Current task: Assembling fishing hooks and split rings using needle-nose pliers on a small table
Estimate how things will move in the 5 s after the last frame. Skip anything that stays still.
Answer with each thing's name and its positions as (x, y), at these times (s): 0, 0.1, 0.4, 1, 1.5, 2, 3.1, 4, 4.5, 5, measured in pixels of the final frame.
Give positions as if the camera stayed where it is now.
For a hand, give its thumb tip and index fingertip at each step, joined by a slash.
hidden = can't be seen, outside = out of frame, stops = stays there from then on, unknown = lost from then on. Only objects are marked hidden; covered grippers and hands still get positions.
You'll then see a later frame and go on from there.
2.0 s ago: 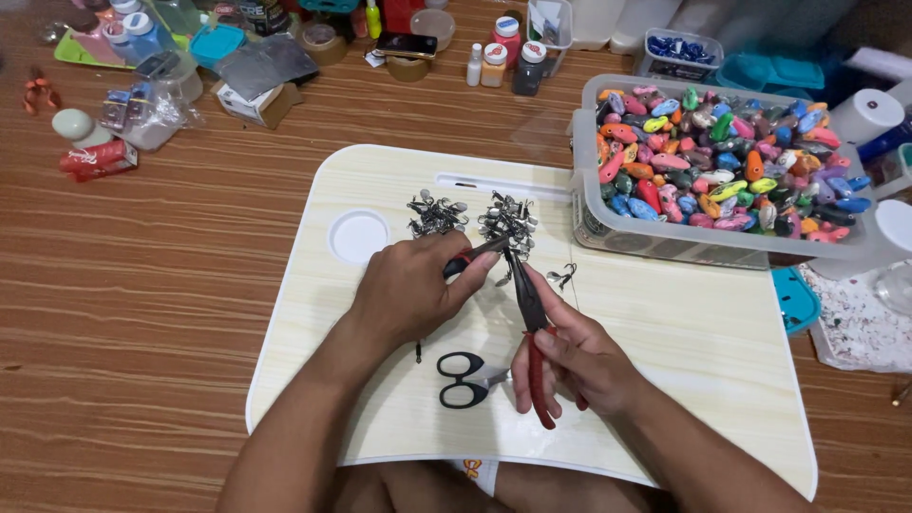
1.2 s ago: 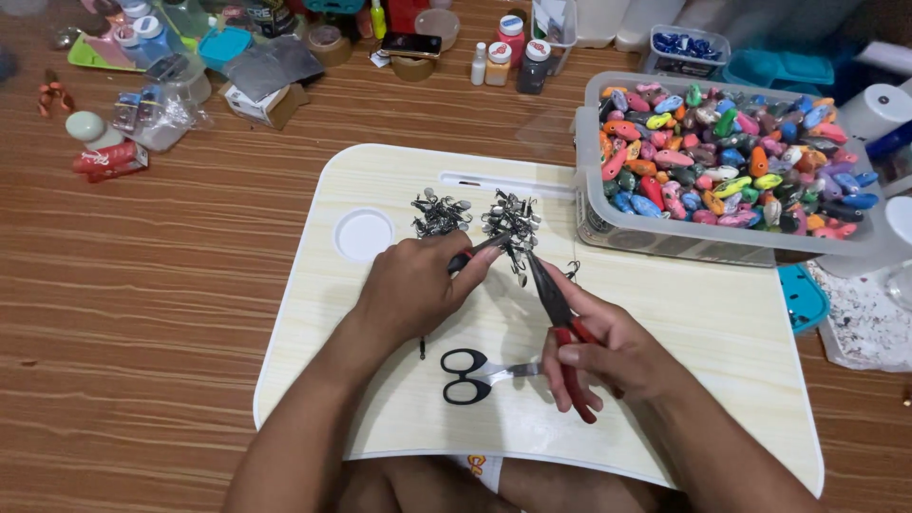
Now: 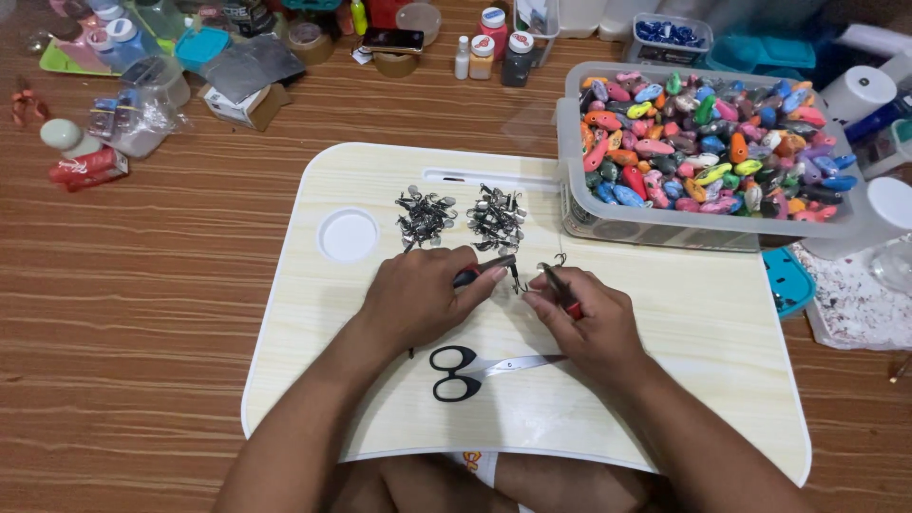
red-handled needle-nose pliers: (567, 299) (569, 300) (612, 265) (590, 257) (611, 247) (569, 301) (577, 312) (578, 310) (579, 305) (577, 302)
red and black-handled pliers: (467, 275) (471, 276) (435, 262) (409, 304) (422, 298) (495, 296) (482, 274) (487, 287) stops
fishing hook with spinner blade: (516, 279) (523, 284) (557, 269) (558, 279) hidden hidden hidden hidden hidden hidden
fishing hook with spinner blade: (412, 352) (412, 352) (412, 352) (412, 352) hidden hidden (543, 285) stops
left hand: (497, 275)/(470, 278) (500, 276)/(473, 279) (460, 281)/(435, 277) (412, 333)/(396, 321) (421, 322)/(409, 314) (508, 321)/(515, 297) (500, 285)/(497, 281) (508, 299)/(491, 302) (509, 293)/(488, 297) (510, 291)/(486, 296)
right hand: (527, 301)/(531, 285) (530, 302)/(532, 287) (585, 274)/(588, 267) (579, 279)/(568, 261) (590, 254)/(576, 235) (525, 313)/(528, 301) (551, 295)/(556, 301) (549, 290)/(551, 300) stops

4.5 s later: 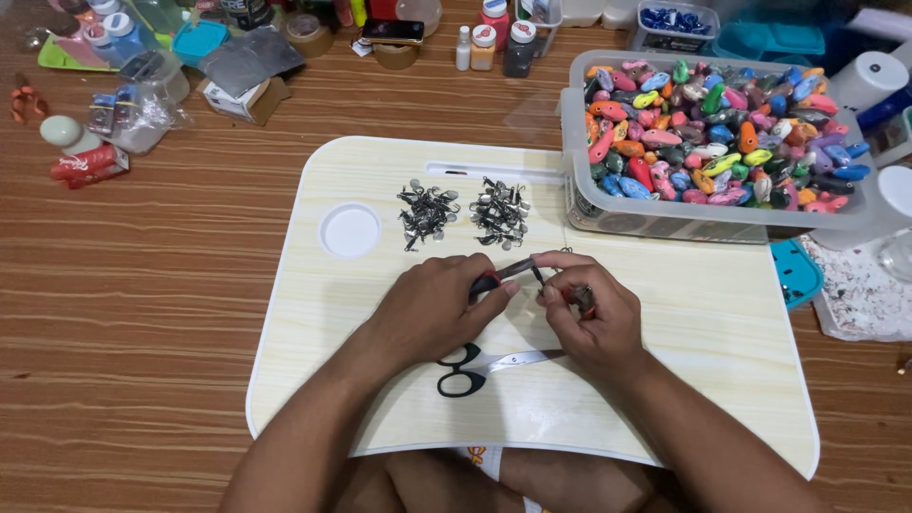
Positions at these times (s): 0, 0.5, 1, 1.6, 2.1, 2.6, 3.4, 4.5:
red-handled needle-nose pliers: (581, 299) (579, 297) (550, 282) (517, 318) (518, 315) (529, 320) (519, 320) (543, 304)
red and black-handled pliers: (486, 282) (487, 281) (433, 246) (406, 249) (428, 257) (444, 263) (419, 247) (428, 250)
fishing hook with spinner blade: (540, 278) (539, 278) (484, 237) (479, 240) (494, 247) (505, 254) (487, 245) (490, 246)
left hand: (511, 288)/(489, 291) (512, 286)/(488, 291) (459, 247)/(431, 251) (452, 243)/(424, 252) (469, 256)/(439, 266) (484, 261)/(458, 265) (460, 246)/(431, 247) (463, 246)/(435, 254)
right hand: (550, 285)/(552, 294) (548, 288)/(550, 292) (529, 293)/(516, 264) (515, 331)/(497, 262) (518, 321)/(506, 257) (533, 320)/(520, 255) (518, 327)/(507, 252) (546, 341)/(517, 255)

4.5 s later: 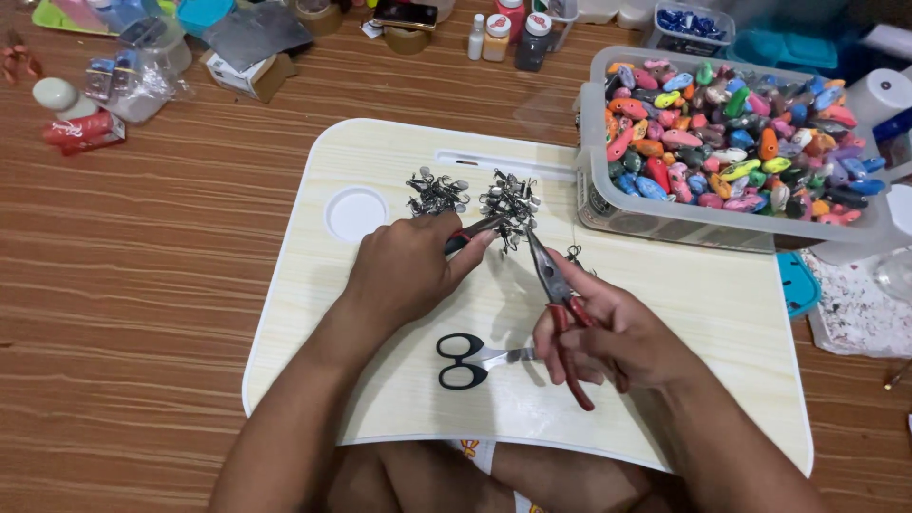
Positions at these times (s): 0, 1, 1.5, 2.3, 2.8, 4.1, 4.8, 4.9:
red-handled needle-nose pliers: (561, 302) (580, 285) (621, 275) (617, 263) (602, 271) (587, 288) (580, 298) (578, 298)
red and black-handled pliers: (459, 239) (479, 253) (507, 268) (446, 261) stops
fishing hook with spinner blade: (506, 239) (525, 256) (558, 273) (560, 288) (555, 287) (528, 259) (524, 273) (523, 273)
left hand: (483, 238)/(452, 244) (505, 253)/(469, 264) (526, 277)/(500, 272) (548, 283)/(548, 261) (543, 297)/(542, 280) (529, 273)/(544, 246) (518, 287)/(539, 269) (518, 289)/(539, 271)
right hand: (564, 339)/(537, 250) (557, 291)/(550, 270) (580, 273)/(570, 279) (586, 263)/(578, 279) (567, 287)/(570, 269) (578, 298)/(557, 275) (568, 305)/(556, 296) (566, 309)/(559, 295)

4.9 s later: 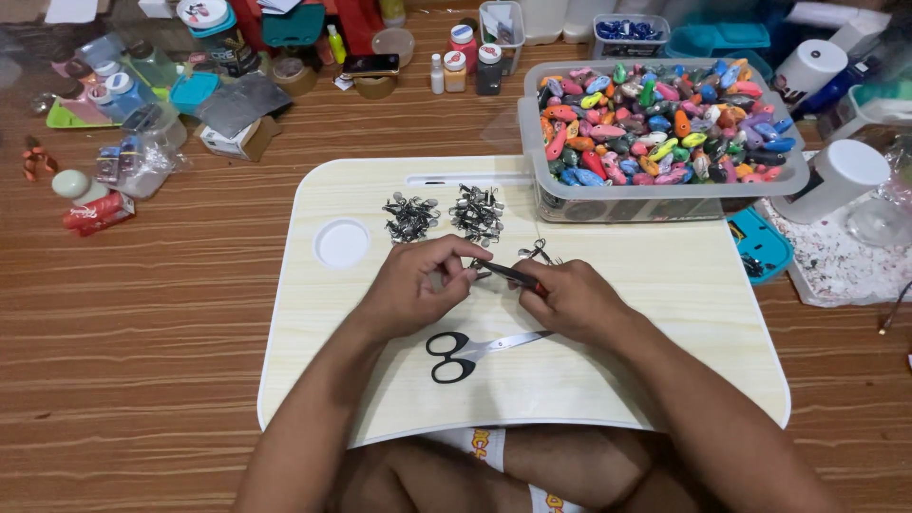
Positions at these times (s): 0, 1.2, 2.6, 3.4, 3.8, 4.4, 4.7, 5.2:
red-handled needle-nose pliers: (534, 284) (542, 267) (547, 266) (549, 265) (537, 242) (549, 270) (548, 275) (551, 279)
fishing hook with spinner blade: (477, 268) (502, 271) (491, 277) (503, 275) (472, 250) (485, 259) stops
left hand: (470, 280)/(485, 262) (483, 285)/(491, 275) (478, 266)/(483, 251) (484, 275)/(488, 263) (463, 261)/(486, 234) (483, 271)/(492, 244) (486, 272)/(498, 247) (485, 280)/(496, 254)
right hand: (525, 295)/(518, 284) (512, 273)/(505, 266) (507, 288)/(511, 274) (518, 273)/(515, 272) (529, 250)/(509, 242) (558, 285)/(526, 260) (555, 290)/(520, 273) (551, 291)/(532, 281)

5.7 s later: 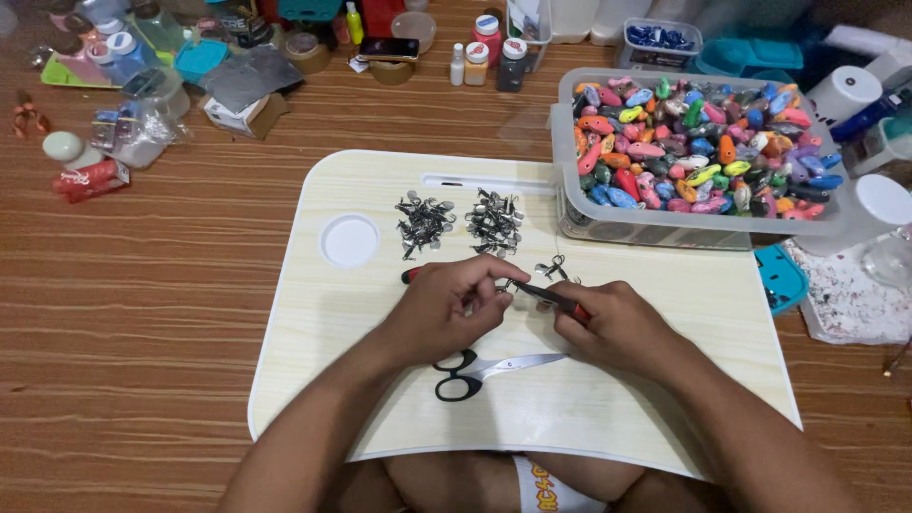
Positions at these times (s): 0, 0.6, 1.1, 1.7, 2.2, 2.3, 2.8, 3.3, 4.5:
red-handled needle-nose pliers: (570, 306) (565, 292) (586, 282) (523, 344) stops
fishing hook with spinner blade: (504, 286) (503, 274) (498, 269) (512, 273) (526, 303) (530, 299) (528, 302) (525, 296) (557, 283)
left hand: (504, 302)/(520, 284) (494, 288)/(513, 273) (493, 287)/(506, 263) (496, 292)/(499, 272) (511, 300)/(522, 289) (517, 295)/(527, 283) (513, 286)/(523, 271) (514, 281)/(522, 263) (547, 313)/(553, 293)
right hand: (561, 319)/(549, 313) (566, 310)/(548, 294) (596, 301)/(579, 273) (525, 362)/(519, 331) (540, 307)/(537, 299) (543, 301)/(543, 293) (535, 307)/(539, 300) (534, 302)/(539, 298) (562, 298)/(569, 294)

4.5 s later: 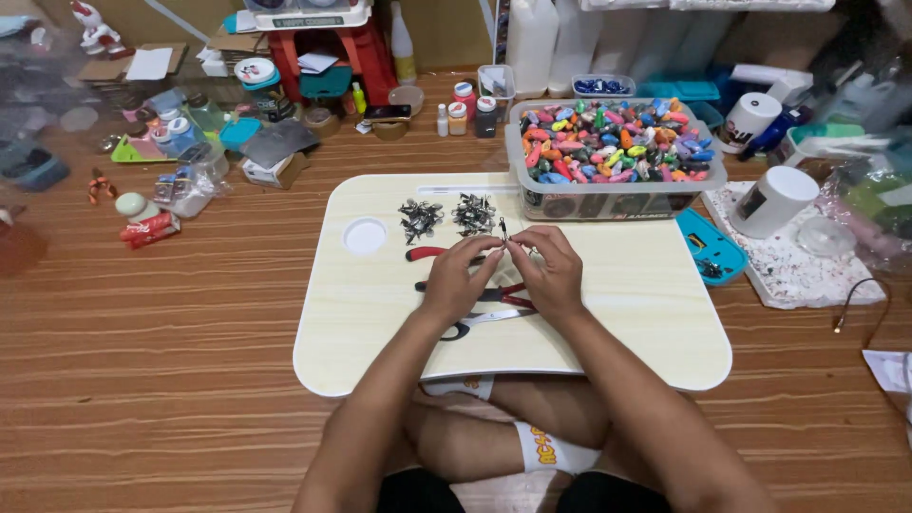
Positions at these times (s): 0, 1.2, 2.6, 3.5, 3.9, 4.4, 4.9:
red-handled needle-nose pliers: (503, 295) (503, 295) (503, 295) (506, 292) (504, 291) (515, 265) (520, 253)
red and black-handled pliers: (440, 256) (440, 256) (424, 246) (365, 198) stops
black-handled scissors: (469, 321) (469, 321) (469, 321) (469, 321) (469, 321) (442, 306) (357, 248)
fishing hook with spinner blade: (504, 232) (504, 254) (508, 267) (515, 263) stops
left hand: (501, 255)/(504, 242) (498, 271)/(504, 258) (428, 257)/(422, 251) (369, 217)/(364, 212) (437, 279)/(425, 251) (445, 324)/(435, 284) (377, 260)/(339, 237)
right hand: (509, 243)/(513, 238) (506, 262)/(509, 258) (512, 272)/(515, 270) (507, 303)/(509, 282) (507, 302)/(507, 283) (517, 279)/(520, 263) (514, 278)/(528, 256)

